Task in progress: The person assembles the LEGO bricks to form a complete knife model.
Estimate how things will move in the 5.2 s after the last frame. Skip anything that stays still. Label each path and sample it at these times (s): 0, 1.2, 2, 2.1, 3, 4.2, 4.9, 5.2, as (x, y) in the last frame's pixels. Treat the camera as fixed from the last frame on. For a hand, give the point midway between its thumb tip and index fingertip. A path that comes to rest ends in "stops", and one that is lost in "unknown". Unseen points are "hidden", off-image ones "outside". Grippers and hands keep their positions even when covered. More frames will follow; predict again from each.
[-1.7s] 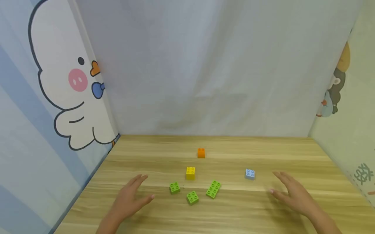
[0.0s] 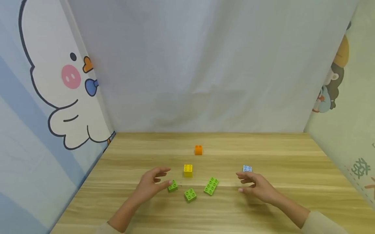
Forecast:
yellow square brick: (187, 170) (187, 170) (187, 170) (187, 170) (189, 170) (196, 174) (204, 179) (205, 180)
long green brick: (212, 186) (212, 186) (212, 186) (212, 186) (209, 185) (217, 182) (219, 179) (219, 178)
left hand: (170, 171) (179, 164) (184, 165) (184, 165) (186, 166) (192, 169) (199, 175) (201, 176)
right hand: (232, 176) (217, 172) (210, 175) (210, 176) (208, 181) (214, 178) (215, 176) (215, 174)

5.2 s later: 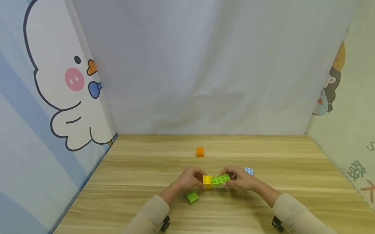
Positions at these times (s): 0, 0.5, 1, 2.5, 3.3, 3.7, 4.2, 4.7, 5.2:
long green brick: (221, 179) (217, 175) (213, 174) (211, 178) stops
right hand: (217, 176) (214, 173) (211, 171) (207, 175) stops

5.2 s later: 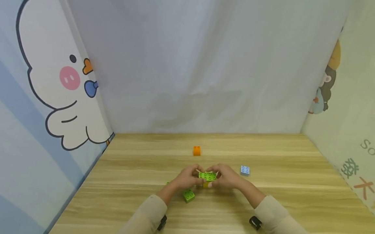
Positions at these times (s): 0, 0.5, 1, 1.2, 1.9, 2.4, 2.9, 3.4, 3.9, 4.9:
light blue square brick: (245, 170) (245, 170) (245, 170) (245, 170) (245, 170) (245, 170) (245, 170) (244, 170) (245, 170) (231, 169)
right hand: (204, 174) (212, 172) (225, 172) (229, 171) (240, 167) (243, 163) (242, 165) (240, 168) (241, 167) (227, 166)

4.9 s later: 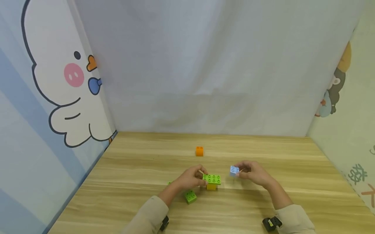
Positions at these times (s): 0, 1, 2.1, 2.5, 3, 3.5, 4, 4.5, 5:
light blue square brick: (234, 171) (220, 170) (213, 175) stops
right hand: (230, 167) (217, 167) (210, 171) (209, 172) (208, 173) (208, 173) (209, 171) (214, 174) (213, 176)

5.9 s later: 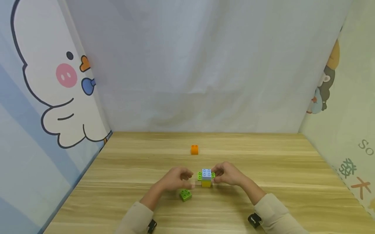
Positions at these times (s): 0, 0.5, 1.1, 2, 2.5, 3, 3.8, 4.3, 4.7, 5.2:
green square brick: (186, 195) (186, 195) (186, 194) (188, 193) (191, 188) (193, 182) (195, 177) (198, 172) (200, 171) (205, 169)
left hand: (191, 177) (188, 184) (182, 187) (184, 188) (187, 185) (189, 179) (192, 172) (195, 169) (198, 166) (201, 165)

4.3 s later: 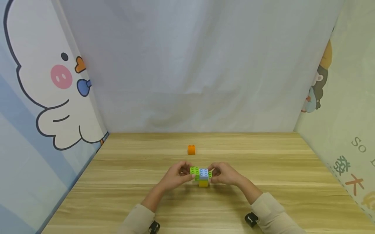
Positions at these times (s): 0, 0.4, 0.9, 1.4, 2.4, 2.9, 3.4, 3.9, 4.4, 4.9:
green square brick: (195, 172) (197, 170) (201, 169) stops
left hand: (191, 168) (194, 166) (198, 165) (200, 165) (201, 166) (200, 165) (198, 167) (193, 167) (187, 167) (179, 167)

